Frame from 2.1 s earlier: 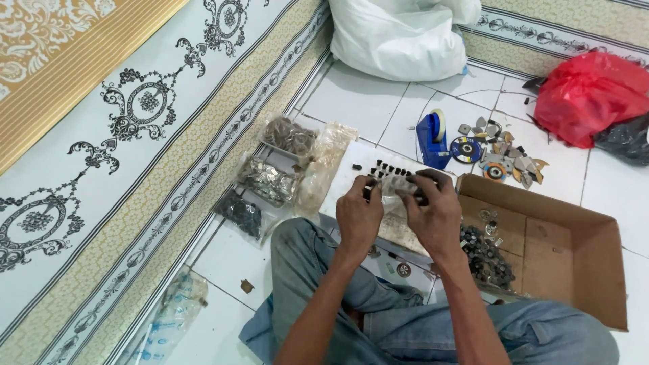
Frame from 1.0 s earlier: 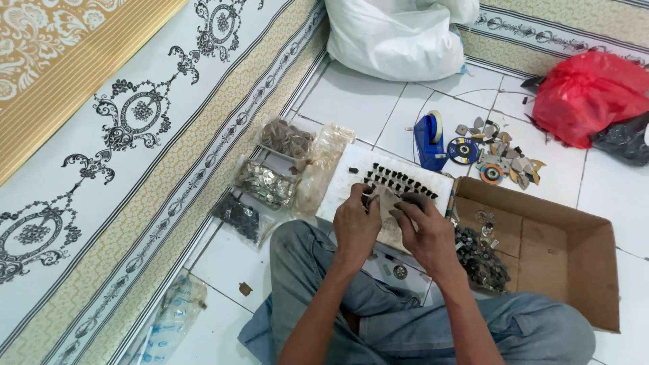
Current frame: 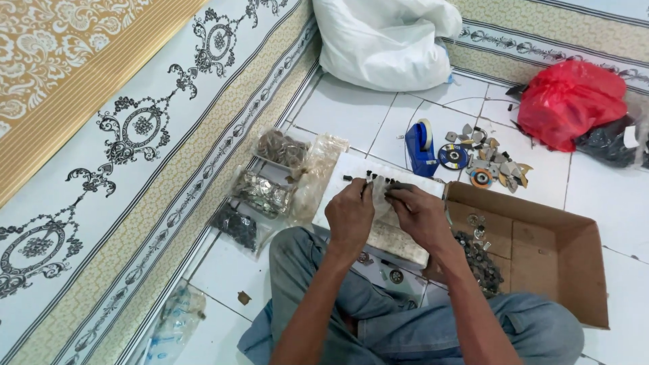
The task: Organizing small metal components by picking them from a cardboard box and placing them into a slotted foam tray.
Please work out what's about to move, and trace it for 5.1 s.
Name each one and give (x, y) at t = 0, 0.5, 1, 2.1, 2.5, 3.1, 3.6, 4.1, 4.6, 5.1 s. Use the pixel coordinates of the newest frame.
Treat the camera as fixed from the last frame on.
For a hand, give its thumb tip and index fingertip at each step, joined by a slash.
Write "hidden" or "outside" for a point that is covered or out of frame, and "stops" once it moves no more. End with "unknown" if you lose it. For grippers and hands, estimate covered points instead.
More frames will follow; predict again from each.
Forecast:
small clear plastic bag: (380, 201) (394, 208) (395, 210) (393, 206) (390, 207) (395, 207) (397, 204) (389, 207) stops
right hand: (391, 198)/(386, 191) (431, 218)/(429, 209) (432, 210)/(431, 205) (421, 219)/(421, 211) (417, 212)/(414, 202) (412, 207)/(417, 200) (422, 197)/(421, 191) (410, 208)/(409, 197) (418, 213)/(417, 204) (404, 204)/(405, 192)

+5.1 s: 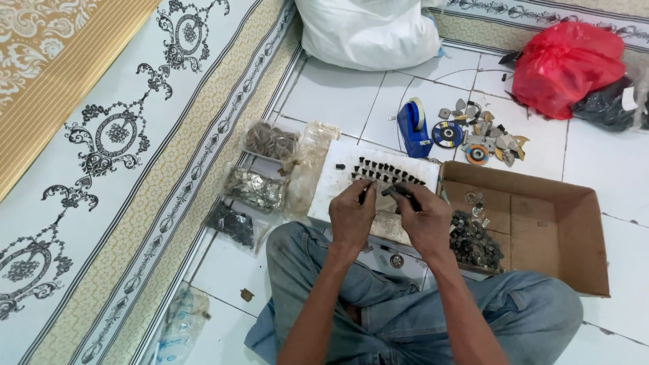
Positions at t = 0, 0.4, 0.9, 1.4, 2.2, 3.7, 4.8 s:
small clear plastic bag: (384, 201) (385, 199) (385, 199) (383, 199) (385, 200) (371, 196) (374, 202)
left hand: (371, 185)/(370, 179) (369, 184)/(370, 178) (363, 183)/(362, 176) (362, 184)/(361, 177) (371, 183)/(371, 176) (349, 175)/(351, 171) (359, 180)/(360, 176)
right hand: (398, 193)/(399, 181) (400, 183)/(397, 173) (407, 214)/(407, 205) (407, 195)/(403, 187) (398, 182)/(397, 171) (393, 191)/(392, 184) (390, 192)/(383, 186)

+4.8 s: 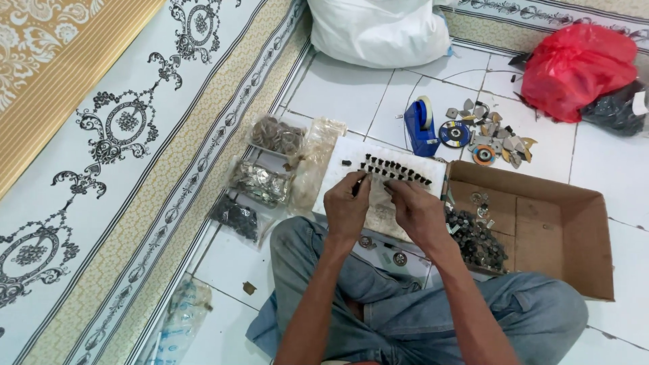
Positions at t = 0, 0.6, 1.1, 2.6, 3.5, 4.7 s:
small clear plastic bag: (379, 199) (369, 192) (373, 191) (348, 167) (351, 183) (353, 181)
left hand: (365, 176)/(366, 172) (348, 173)/(351, 172) (349, 175)/(351, 171) (349, 165)/(339, 154) (331, 176)/(330, 171) (335, 161)/(332, 158)
right hand: (395, 189)/(389, 183) (391, 190)/(388, 176) (395, 189)/(396, 183) (363, 162)/(362, 172) (360, 170)/(365, 169) (387, 202)/(382, 184)

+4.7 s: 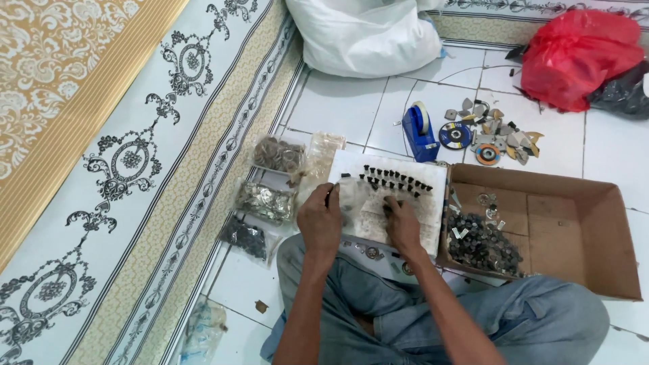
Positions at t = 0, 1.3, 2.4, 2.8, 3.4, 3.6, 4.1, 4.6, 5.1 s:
small clear plastic bag: (357, 200) (353, 207) (381, 202) (379, 205) (367, 206) (360, 210) (344, 198) (348, 197) (359, 202)
left hand: (335, 185)/(331, 181) (340, 194)/(340, 188) (347, 197)/(345, 193) (345, 196)/(345, 190) (349, 194)/(348, 191) (346, 192)/(345, 188) (329, 184)/(327, 185) (336, 182)/(333, 182) (335, 187)/(336, 185)
right hand: (395, 215)/(388, 198) (365, 200)/(358, 191) (423, 202)/(418, 187) (413, 214)/(410, 201) (391, 200)/(392, 192) (367, 195)/(361, 190) (355, 191)/(347, 192) (361, 187)/(355, 190) (377, 213)/(375, 204)

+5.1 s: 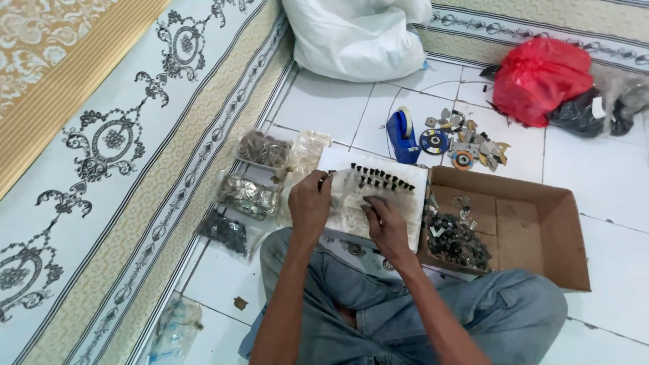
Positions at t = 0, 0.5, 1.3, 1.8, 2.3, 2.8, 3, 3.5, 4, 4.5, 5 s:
small clear plastic bag: (348, 194) (370, 197) (355, 195) (343, 194) (369, 197) (370, 195) (369, 194) (351, 193) (345, 195) (364, 197) (363, 196)
left hand: (326, 177)/(327, 176) (331, 178)/(330, 177) (340, 177)/(339, 173) (333, 174)/(330, 175) (330, 175)/(330, 173) (334, 172)/(333, 170) (337, 172)/(337, 169) (338, 173)/(338, 170) (336, 177)/(333, 173) stops
right hand: (364, 206)/(363, 197) (412, 191)/(413, 180) (371, 188)/(371, 175) (355, 181)/(351, 174) (410, 190)/(412, 180) (411, 190)/(413, 183) (410, 186)/(410, 181) (362, 182)/(355, 176) (355, 192)/(349, 190) (398, 199)/(396, 192) (400, 190)/(399, 180)

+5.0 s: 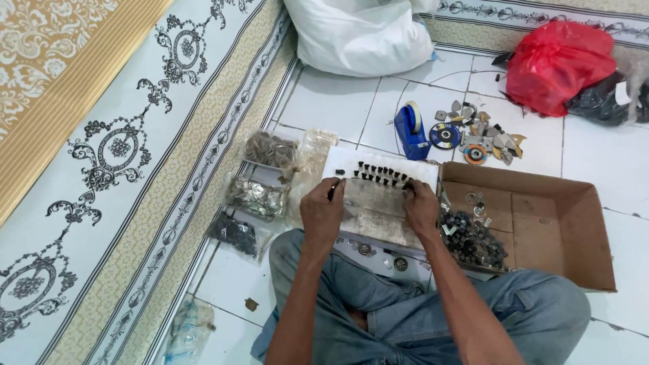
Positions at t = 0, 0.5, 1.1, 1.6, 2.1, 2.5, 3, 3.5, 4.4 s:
right hand: (410, 191)/(408, 181) (408, 184)/(410, 176) (374, 198)/(367, 191) (416, 193)/(414, 185) (413, 183)/(410, 175) (410, 185)/(410, 180) (375, 193)/(374, 182) (373, 181)/(374, 173) (402, 189)/(399, 180)

